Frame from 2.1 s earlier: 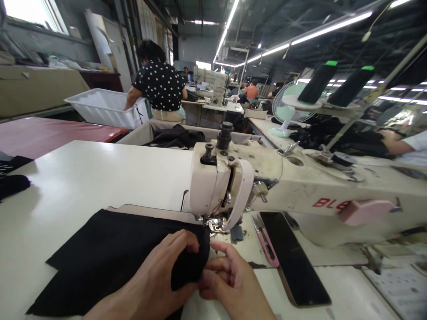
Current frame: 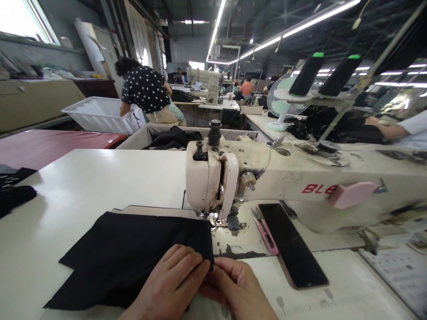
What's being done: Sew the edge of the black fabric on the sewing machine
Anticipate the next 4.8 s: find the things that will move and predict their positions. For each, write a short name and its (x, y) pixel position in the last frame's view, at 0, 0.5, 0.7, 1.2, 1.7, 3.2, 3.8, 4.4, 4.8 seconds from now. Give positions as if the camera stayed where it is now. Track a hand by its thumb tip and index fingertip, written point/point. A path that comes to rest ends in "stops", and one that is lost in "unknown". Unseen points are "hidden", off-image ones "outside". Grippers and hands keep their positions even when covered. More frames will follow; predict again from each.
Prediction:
black fabric piece with beige backing: (137, 258) (137, 256) (137, 256) (134, 256) (142, 237) (158, 265) stops
left hand: (204, 279)/(212, 269) (206, 275)/(213, 269) (204, 275)/(211, 268) (203, 261)/(206, 249) (192, 219)/(203, 215) (190, 296)/(196, 249) (180, 299)/(207, 255) (181, 291)/(208, 243) (197, 248)/(206, 250)
right hand: (204, 265)/(199, 279) (214, 283)/(202, 263) (213, 286)/(201, 266) (207, 273)/(200, 277) (213, 249)/(199, 243) outside/(202, 256) (202, 260)/(201, 240) (206, 245)/(200, 243) (206, 239)/(204, 247)

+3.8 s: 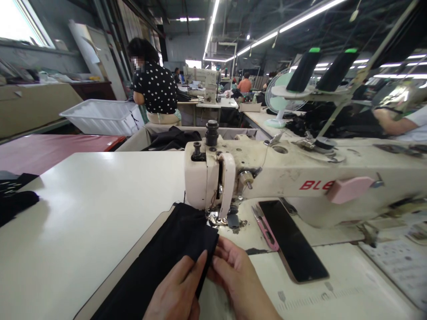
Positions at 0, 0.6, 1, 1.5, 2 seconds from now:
black fabric piece with beige backing: (160, 264) (160, 260) (161, 262) (164, 270) (164, 272)
left hand: (184, 297)/(209, 253) (185, 289)/(210, 242) (199, 246)/(208, 248) (206, 232)/(207, 231) (205, 231)/(204, 232)
right hand: (204, 258)/(203, 239) (207, 243)/(202, 242) (208, 238)/(206, 245) stops

